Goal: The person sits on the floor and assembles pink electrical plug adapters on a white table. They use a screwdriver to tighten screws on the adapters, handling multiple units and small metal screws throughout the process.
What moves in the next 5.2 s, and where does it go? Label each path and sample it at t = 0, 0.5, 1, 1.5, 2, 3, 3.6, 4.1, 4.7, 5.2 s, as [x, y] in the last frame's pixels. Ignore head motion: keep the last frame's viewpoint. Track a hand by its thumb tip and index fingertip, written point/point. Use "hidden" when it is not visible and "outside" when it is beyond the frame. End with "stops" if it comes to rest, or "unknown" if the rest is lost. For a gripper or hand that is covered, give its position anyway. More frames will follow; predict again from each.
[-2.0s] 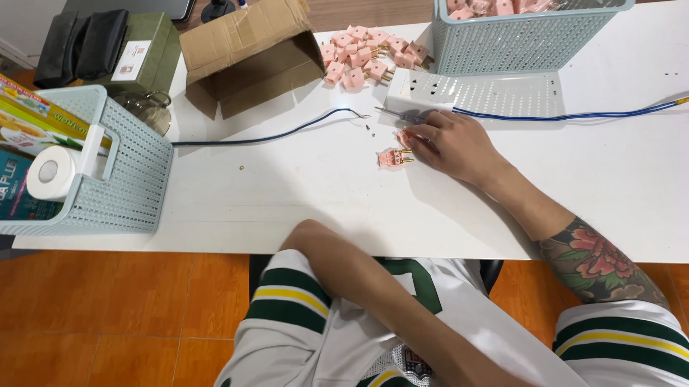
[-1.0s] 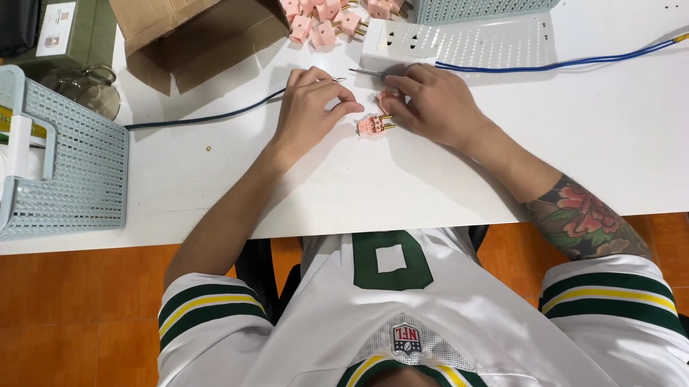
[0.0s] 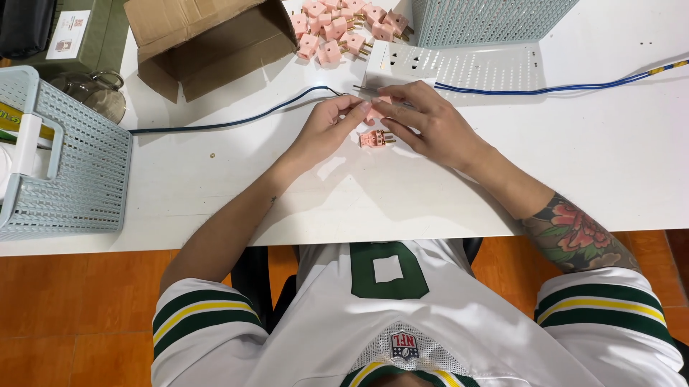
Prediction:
pink plug body with brass pins: [374, 139] [373, 137] [374, 138] [375, 138] [375, 137] [375, 138] [378, 131] [382, 122] [382, 120] [377, 112]
pink plug cover: [376, 109] [375, 129] [374, 134] [374, 134] [374, 134] [374, 135] [379, 128] [381, 120] [381, 118] [376, 111]
left hand: [372, 105]/[377, 112] [354, 110]/[348, 110] [344, 96]/[343, 103] [343, 97]/[340, 103] [343, 100]/[340, 105] [367, 116]/[361, 115] [376, 125]/[372, 122] [379, 130]/[378, 118] [374, 127]/[375, 119] [368, 116]/[371, 110]
right hand: [380, 120]/[370, 104] [377, 143]/[370, 119] [376, 149]/[363, 123] [377, 148]/[364, 123] [378, 150]/[366, 119] [379, 149]/[383, 128] [379, 142]/[385, 123] [381, 135]/[389, 115] [382, 132]/[389, 113] [375, 128]/[381, 104]

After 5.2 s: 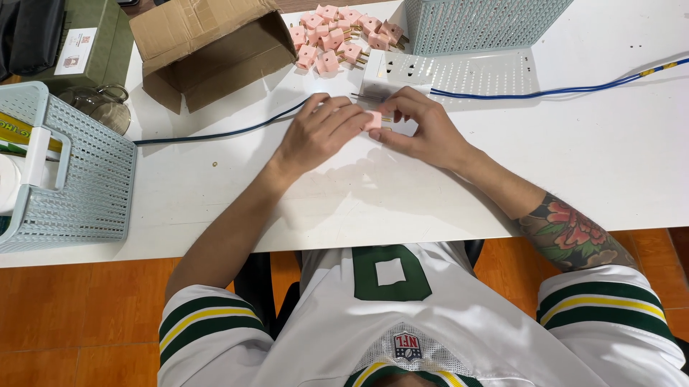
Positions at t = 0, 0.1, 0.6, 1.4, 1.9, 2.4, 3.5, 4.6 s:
pink plug body with brass pins: [374, 120] [360, 104] [309, 63] [328, 73] [328, 74] [330, 73] [353, 94] [343, 81]
pink plug cover: [372, 119] [358, 102] [308, 62] [328, 73] [328, 74] [330, 73] [352, 94] [342, 81]
left hand: [365, 124]/[368, 118] [348, 108]/[354, 103] [311, 71]/[307, 57] [326, 83]/[325, 74] [325, 83]/[322, 72] [325, 84]/[325, 76] [354, 108]/[359, 98] [339, 91]/[337, 83]
right hand: [372, 135]/[377, 112] [370, 128]/[374, 102] [348, 120]/[352, 115] [346, 113]/[352, 112] [345, 111]/[345, 106] [347, 112]/[350, 113] [360, 98]/[364, 96] [394, 110]/[399, 100]

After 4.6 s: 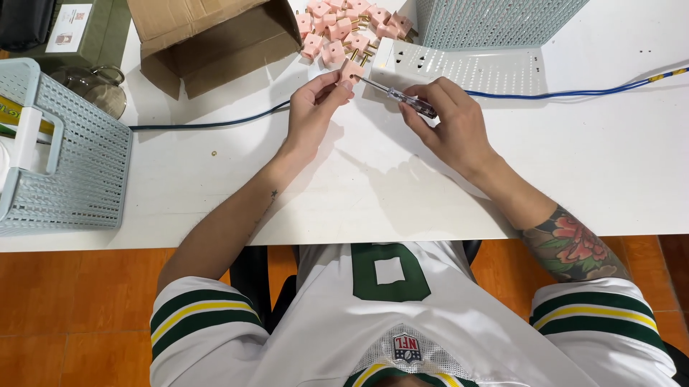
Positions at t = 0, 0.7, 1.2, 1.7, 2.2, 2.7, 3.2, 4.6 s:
pink plug body with brass pins: [352, 71] [358, 76] [351, 69] [356, 74] [361, 82] [364, 85] [370, 92] [368, 84]
pink plug cover: [351, 71] [357, 76] [350, 69] [355, 74] [360, 82] [363, 85] [367, 92] [367, 84]
left hand: [348, 82]/[346, 73] [356, 89]/[354, 79] [349, 85]/[347, 74] [357, 94]/[351, 82] [358, 100]/[352, 91] [360, 103]/[355, 95] stops
right hand: [404, 104]/[410, 93] [401, 109]/[402, 100] [408, 98]/[404, 92] [402, 96]/[405, 94] [397, 95]/[393, 104] [390, 108]/[394, 103] [393, 114]/[400, 105] [392, 113]/[390, 115]

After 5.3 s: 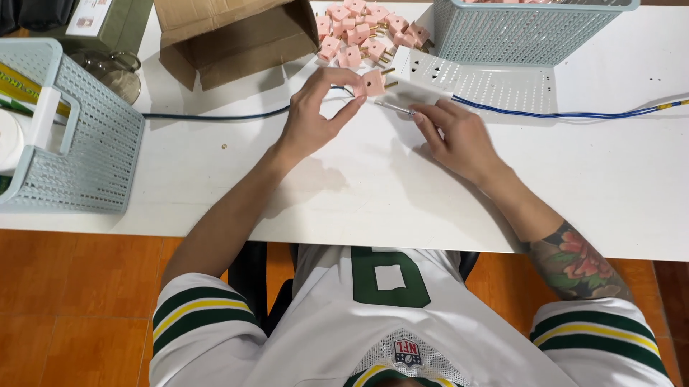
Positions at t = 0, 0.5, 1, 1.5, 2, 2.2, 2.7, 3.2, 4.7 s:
pink plug body with brass pins: [372, 83] [368, 73] [234, 37] hidden hidden hidden hidden [198, 35] [198, 35]
pink plug cover: [371, 83] [368, 73] [231, 38] hidden hidden hidden hidden hidden hidden
clear-handled screwdriver: [411, 112] [398, 119] stops
left hand: [361, 96]/[355, 83] [357, 84]/[354, 63] [273, 88]/[242, 80] [268, 98]/[250, 93] [261, 95]/[249, 92] [286, 87]/[282, 73] [332, 71]/[336, 63] [330, 70]/[331, 67] [382, 90]/[374, 87]
right hand: [415, 121]/[410, 115] [371, 78]/[376, 55] [243, 42]/[242, 40] [215, 42]/[220, 47] [261, 86]/[255, 85] [301, 272]/[268, 269] [340, 322]/[372, 327] [354, 356]/[389, 366] [502, 116]/[503, 143]

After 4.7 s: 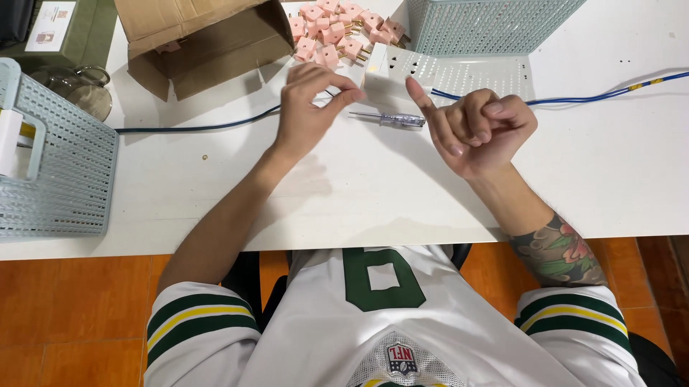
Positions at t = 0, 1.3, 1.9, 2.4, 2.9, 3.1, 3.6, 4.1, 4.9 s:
clear-handled screwdriver: [390, 119] [390, 119] [390, 119] [388, 119] [404, 100] [415, 86] [424, 78] [428, 88] [389, 111]
pink plug adapter: [326, 57] [326, 57] [326, 57] [331, 55] [332, 77] [336, 83] [356, 92] [369, 104] [372, 127]
left hand: [362, 92]/[354, 91] [357, 97]/[351, 95] [379, 119]/[411, 112] [343, 60]/[329, 34] [348, 83]/[328, 66] [355, 93]/[337, 65] [362, 102]/[363, 67] [366, 112]/[373, 82] [378, 135]/[380, 121]
right hand: [484, 114]/[486, 140] [392, 135]/[393, 160] [387, 79]/[376, 41] [398, 109]/[391, 87] [406, 109]/[407, 98] [415, 92]/[419, 85] [434, 77]/[432, 70] [438, 83]/[453, 54] [391, 111]/[383, 91]

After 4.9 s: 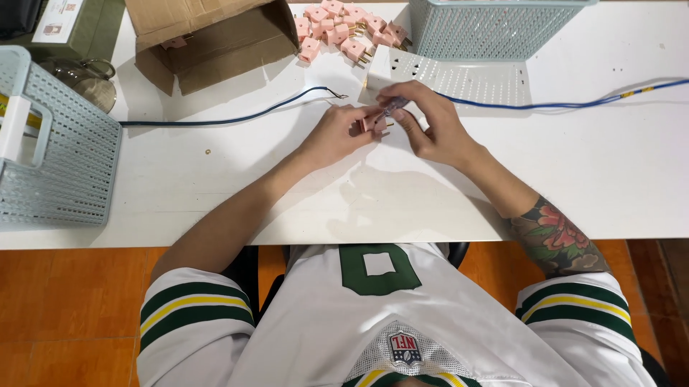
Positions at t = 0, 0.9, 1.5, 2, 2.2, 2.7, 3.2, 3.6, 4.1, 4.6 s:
right hand: [393, 109]/[386, 89] [399, 95]/[394, 84] [398, 94]/[381, 77] [397, 96]/[381, 82] [393, 102]/[386, 93] [400, 97]/[386, 80] [390, 104]/[382, 91] [394, 103]/[382, 92] [388, 105]/[381, 92] [395, 101]/[384, 86]

